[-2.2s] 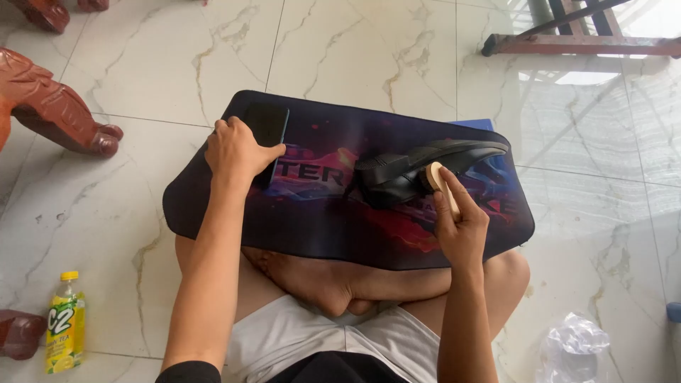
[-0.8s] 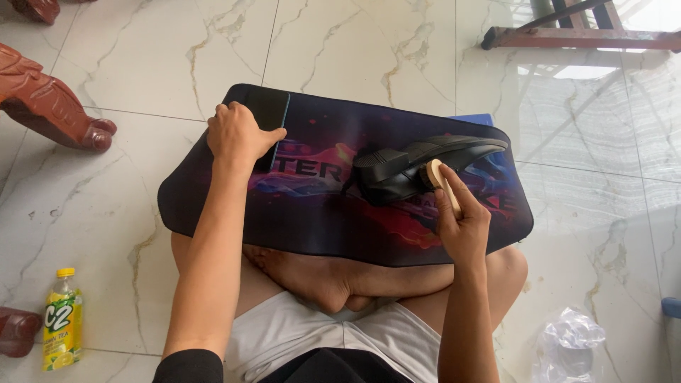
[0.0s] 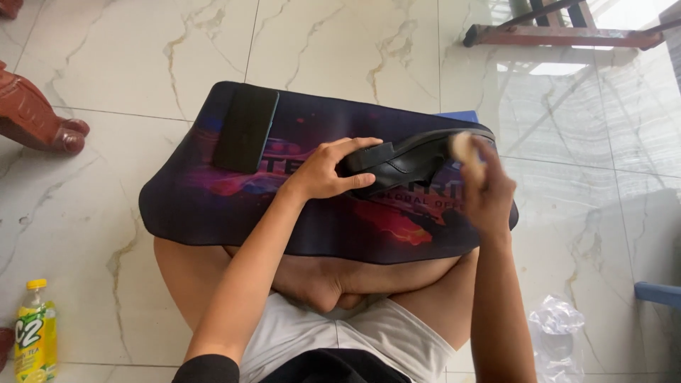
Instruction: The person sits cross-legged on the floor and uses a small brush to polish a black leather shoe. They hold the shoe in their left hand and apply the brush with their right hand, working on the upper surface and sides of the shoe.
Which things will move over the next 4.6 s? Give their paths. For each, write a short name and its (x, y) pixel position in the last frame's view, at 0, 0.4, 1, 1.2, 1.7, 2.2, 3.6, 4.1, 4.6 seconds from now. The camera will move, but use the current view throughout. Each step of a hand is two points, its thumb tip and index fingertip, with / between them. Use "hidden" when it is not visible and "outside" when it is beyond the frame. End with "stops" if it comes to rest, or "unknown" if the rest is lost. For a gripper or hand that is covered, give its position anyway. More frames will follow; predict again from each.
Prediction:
black leather shoe: (410, 162) (411, 163) (399, 159) (400, 156) (405, 163) (409, 162) (360, 143) stops
small wooden shoe brush: (466, 155) (493, 146) (416, 183) (412, 185) (394, 207) (378, 213) (404, 107) (404, 108) (408, 101)
left hand: (375, 181)/(381, 141) (378, 192)/(381, 147) (377, 198)/(376, 172) (371, 225)/(382, 161) (368, 189)/(380, 163) (366, 188)/(377, 166) (374, 120)/(374, 108) (359, 115)/(365, 111) (355, 115)/(364, 115)
right hand: (462, 164)/(471, 137) (488, 158)/(505, 138) (415, 197)/(421, 168) (412, 201)/(417, 171) (394, 218)/(397, 190) (381, 229)/(378, 198) (412, 119)/(408, 95) (420, 102)/(412, 129) (427, 103)/(411, 131)

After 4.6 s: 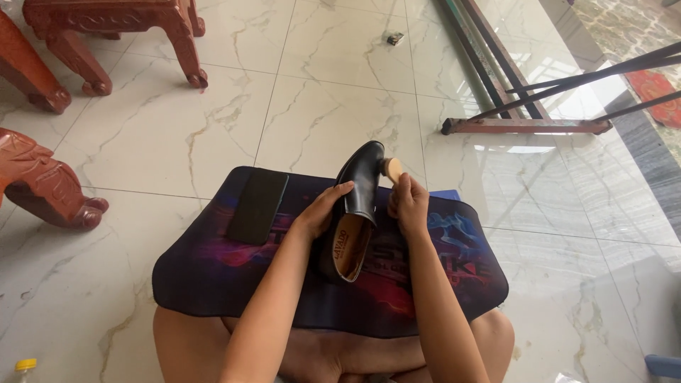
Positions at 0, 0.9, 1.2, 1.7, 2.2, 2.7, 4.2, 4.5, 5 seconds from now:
small wooden shoe brush: (394, 171) (381, 202) (382, 194) (382, 186) (381, 200) (395, 169) (385, 197) (384, 193) (384, 177)
left hand: (351, 183)/(357, 182) (347, 178)/(349, 180) (343, 172)/(343, 178) (346, 175)/(348, 178) (356, 180)/(353, 179) (358, 180)/(354, 180) (363, 178)/(368, 171) (353, 174)/(358, 177) (348, 169)/(352, 173)
right hand: (409, 172)/(398, 195) (389, 188)/(396, 209) (393, 182)/(395, 202) (395, 179)/(391, 197) (392, 189)/(386, 201) (405, 177)/(396, 183) (396, 193)/(399, 208) (398, 191)/(402, 207) (398, 180)/(397, 195)

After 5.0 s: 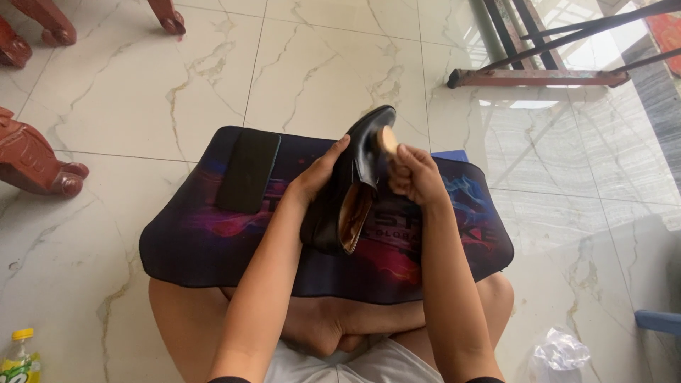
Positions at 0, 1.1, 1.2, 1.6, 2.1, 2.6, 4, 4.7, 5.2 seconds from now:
black leather shoe: (348, 182) (345, 181) (346, 181) (350, 171) (346, 165) (346, 166) (353, 163) (355, 162) (348, 154)
small wooden shoe brush: (388, 143) (388, 140) (390, 138) (395, 129) (383, 155) (385, 146) (396, 141) (377, 159) (367, 172)
left hand: (349, 133)/(353, 138) (348, 131)/(351, 135) (351, 131)/(355, 136) (340, 126)/(343, 140) (334, 126)/(332, 137) (349, 147)/(347, 114) (323, 160)/(343, 126) (337, 151)/(352, 134) (324, 142)/(338, 122)
right hand: (404, 145)/(402, 162) (403, 142)/(401, 164) (405, 141)/(402, 160) (411, 137)/(409, 157) (397, 155)/(405, 175) (400, 147)/(399, 163) (411, 143)/(406, 159) (391, 158)/(392, 175) (383, 168)/(385, 180)

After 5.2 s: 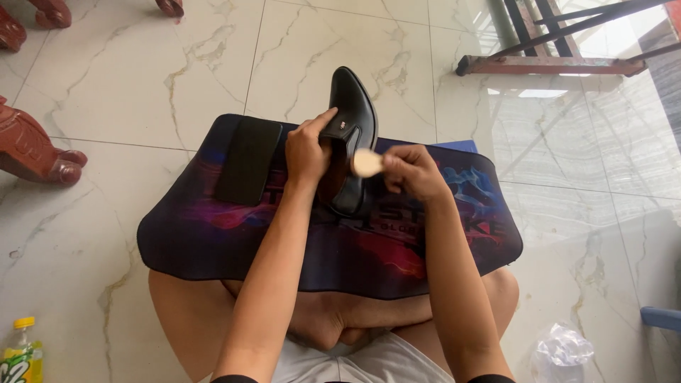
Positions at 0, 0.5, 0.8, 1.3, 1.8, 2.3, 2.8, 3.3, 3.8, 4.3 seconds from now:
small wooden shoe brush: (369, 163) (373, 191) (371, 201) (383, 162) (384, 154) (383, 169) (385, 167) (393, 149) (397, 143) (392, 140)
left hand: (324, 130)/(339, 109) (320, 136)/(329, 116) (321, 136)/(328, 116) (324, 139)/(333, 117) (328, 141)/(335, 121) (328, 140)/(334, 123) stops
right hand: (386, 158)/(387, 171) (383, 175)/(384, 186) (379, 188)/(385, 191) (396, 138)/(392, 145) (401, 134)/(397, 148) (391, 147)/(392, 155) (393, 143)/(389, 144) (408, 127)/(404, 134) (416, 123)/(409, 134) (414, 123)/(409, 140)

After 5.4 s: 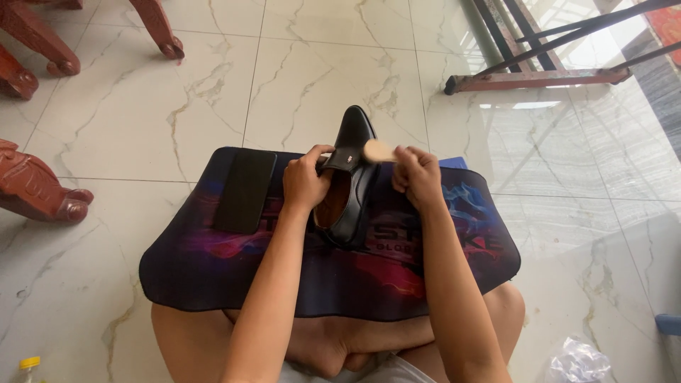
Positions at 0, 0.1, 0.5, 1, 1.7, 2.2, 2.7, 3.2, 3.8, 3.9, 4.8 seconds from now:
black leather shoe: (347, 176) (347, 176) (346, 175) (346, 176) (346, 175) (346, 174) (345, 175) (346, 175) (342, 168) (342, 168) (336, 159)
small wooden shoe brush: (381, 152) (371, 164) (382, 143) (385, 148) (375, 169) (374, 176) (373, 169) (371, 171) (370, 183) (370, 171) (369, 179)
left hand: (328, 168)/(333, 152) (328, 166)/(333, 151) (328, 166)/(333, 151) (325, 167)/(332, 152) (325, 167)/(332, 152) (323, 168)/(332, 150) (323, 168)/(331, 151) (326, 164)/(331, 151) (320, 160)/(323, 145) (321, 160)/(323, 146) (314, 159)/(313, 140)
right hand: (401, 144)/(404, 168) (389, 154)/(396, 178) (397, 148)/(390, 136) (405, 146)/(395, 146) (393, 159)/(385, 161) (390, 163)/(384, 166) (393, 158)/(386, 162) (389, 160)/(381, 164) (382, 171)/(378, 174) (386, 162)/(380, 166) (384, 167)/(380, 174)

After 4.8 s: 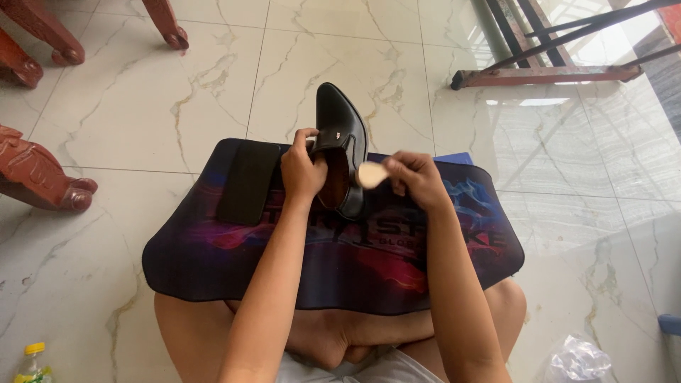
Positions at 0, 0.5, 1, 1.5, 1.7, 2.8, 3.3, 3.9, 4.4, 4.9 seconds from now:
black leather shoe: (340, 152) (346, 155) (349, 171) (353, 174) (355, 176) (360, 182) stops
small wooden shoe brush: (373, 173) (371, 175) (391, 148) (389, 151) (388, 148) (396, 135) (397, 133) (384, 141) (379, 147) (386, 147)
left hand: (319, 151)/(318, 133) (321, 157)/(326, 136) (320, 169)/(339, 153) (323, 172)/(342, 152) (328, 172)/(342, 153) (346, 190)/(355, 137) (351, 192)/(363, 140) (352, 190)/(360, 138) stops
right hand: (389, 161)/(385, 169) (386, 160)/(382, 169) (413, 140)/(404, 145) (409, 141)/(404, 154) (408, 142)/(404, 154) (406, 141)/(403, 147) (407, 142)/(403, 144) (401, 147)/(397, 140) (394, 150)/(391, 145) (402, 147)/(396, 146)

